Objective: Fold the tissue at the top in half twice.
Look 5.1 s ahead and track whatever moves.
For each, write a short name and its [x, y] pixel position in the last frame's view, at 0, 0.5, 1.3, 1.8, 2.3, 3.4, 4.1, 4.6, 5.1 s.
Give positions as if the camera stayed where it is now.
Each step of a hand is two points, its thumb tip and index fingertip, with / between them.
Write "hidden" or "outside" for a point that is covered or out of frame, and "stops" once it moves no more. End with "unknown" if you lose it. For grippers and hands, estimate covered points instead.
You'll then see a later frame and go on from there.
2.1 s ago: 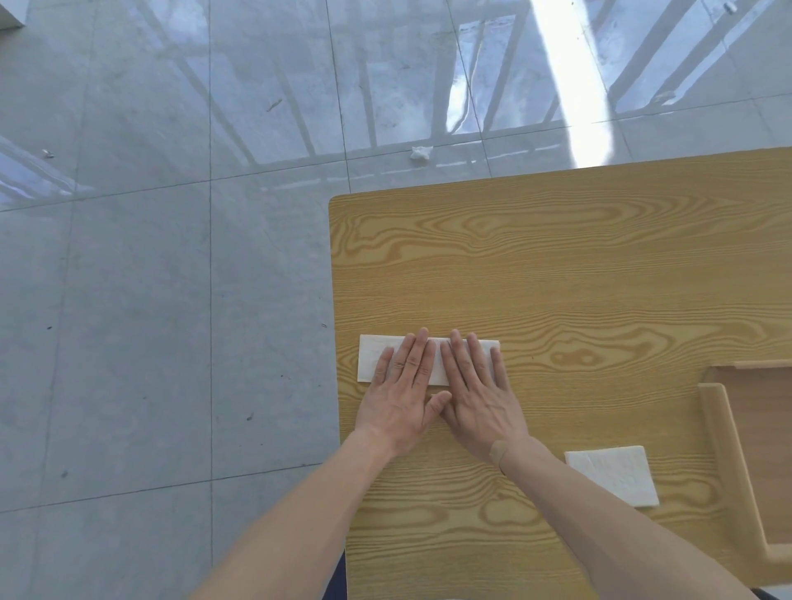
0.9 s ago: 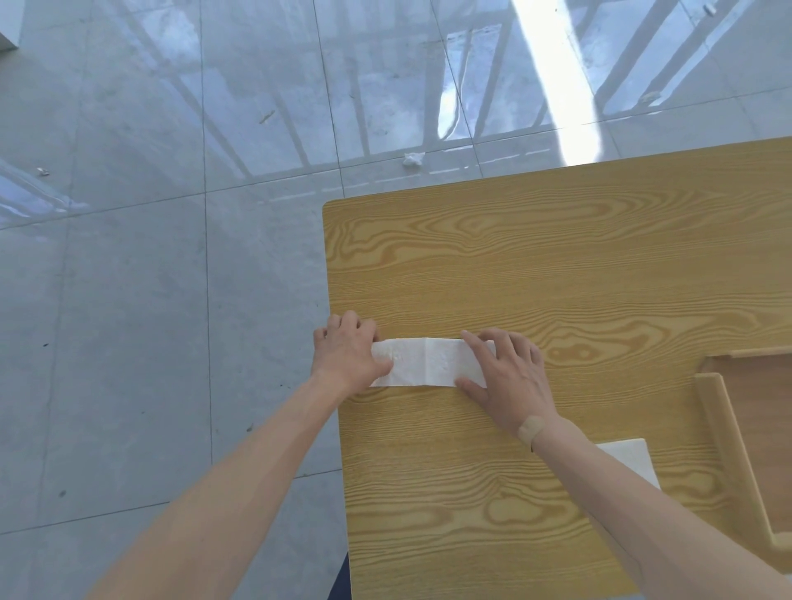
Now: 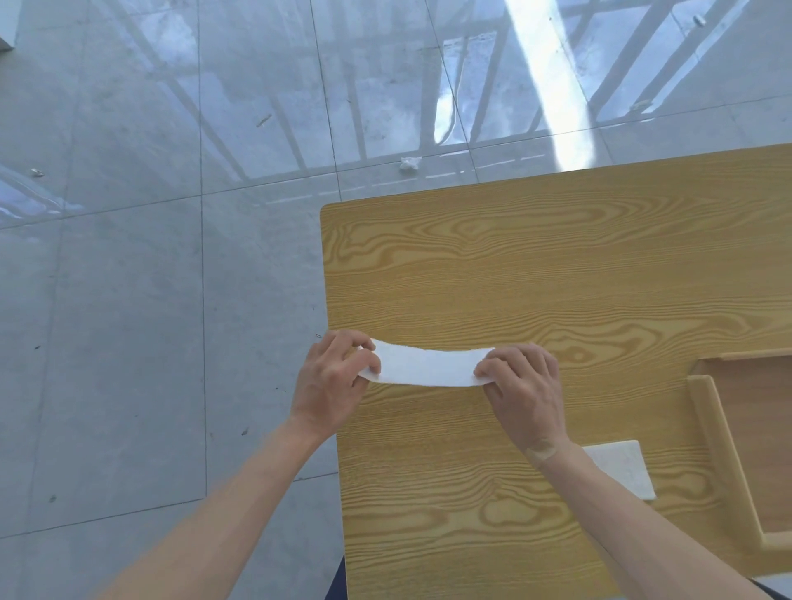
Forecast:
white folded tissue: [428, 367] [443, 375] [464, 373] [457, 375] [457, 375] [453, 393] [483, 419] [599, 474] [626, 497]
left hand: [358, 376]/[369, 373] [387, 381]/[400, 386] [462, 388]/[488, 370] [453, 402]/[439, 355] [448, 406]/[435, 356] [422, 396]/[423, 384] [443, 420]/[444, 413] [564, 475]/[559, 463] [591, 501]/[590, 495]
right hand: [497, 379]/[485, 375] [505, 413]/[486, 378] [501, 420]/[510, 376] [460, 410]/[474, 364] [468, 410]/[483, 363] [478, 395]/[484, 389] [517, 416]/[515, 413] [640, 469]/[638, 470] [661, 493]/[655, 484]

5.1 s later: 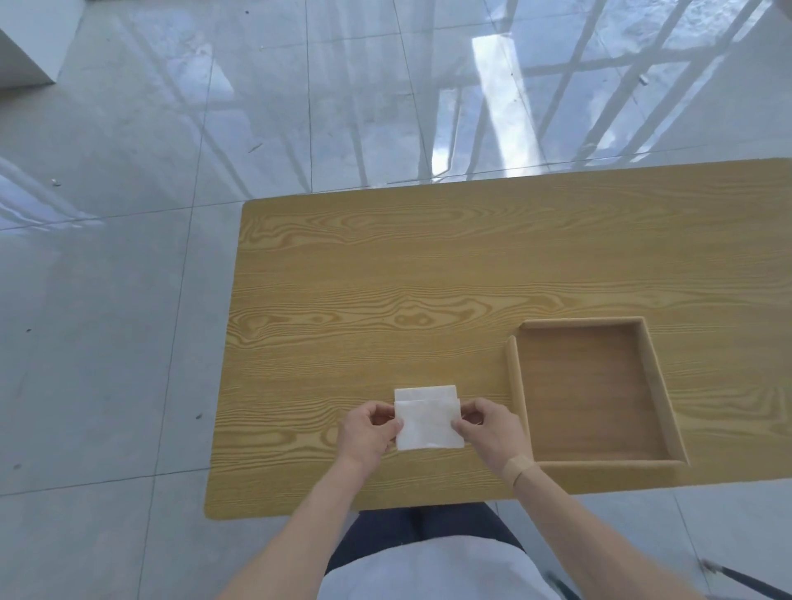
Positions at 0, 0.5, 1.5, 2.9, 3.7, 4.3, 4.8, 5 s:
white folded tissue: [428, 423] [425, 411] [428, 409] [428, 416] [453, 416] [585, 401] stops
left hand: [399, 423]/[397, 417] [398, 406]/[397, 406] [408, 408]/[401, 395] [402, 406]/[406, 393] [429, 416]/[429, 405] [552, 399]/[550, 386] [564, 396]/[561, 379] [561, 399]/[556, 380]
right hand: [455, 420]/[455, 416] [449, 403]/[451, 403] [447, 410]/[452, 378] [443, 426]/[443, 391] [475, 414]/[483, 402] [615, 399]/[615, 380] [625, 401]/[621, 366] [616, 402]/[609, 366]

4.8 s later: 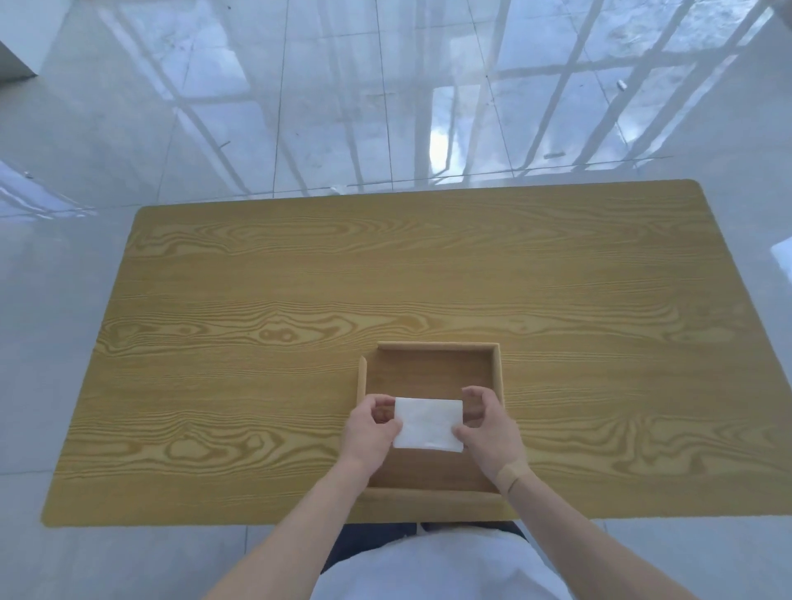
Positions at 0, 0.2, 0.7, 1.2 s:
left hand: [398, 421]/[398, 404] [399, 424]/[400, 404] [409, 435]/[403, 387] [398, 444]/[398, 393]
right hand: [457, 430]/[460, 393] [453, 429]/[455, 392] [443, 450]/[448, 391] [449, 451]/[447, 398]

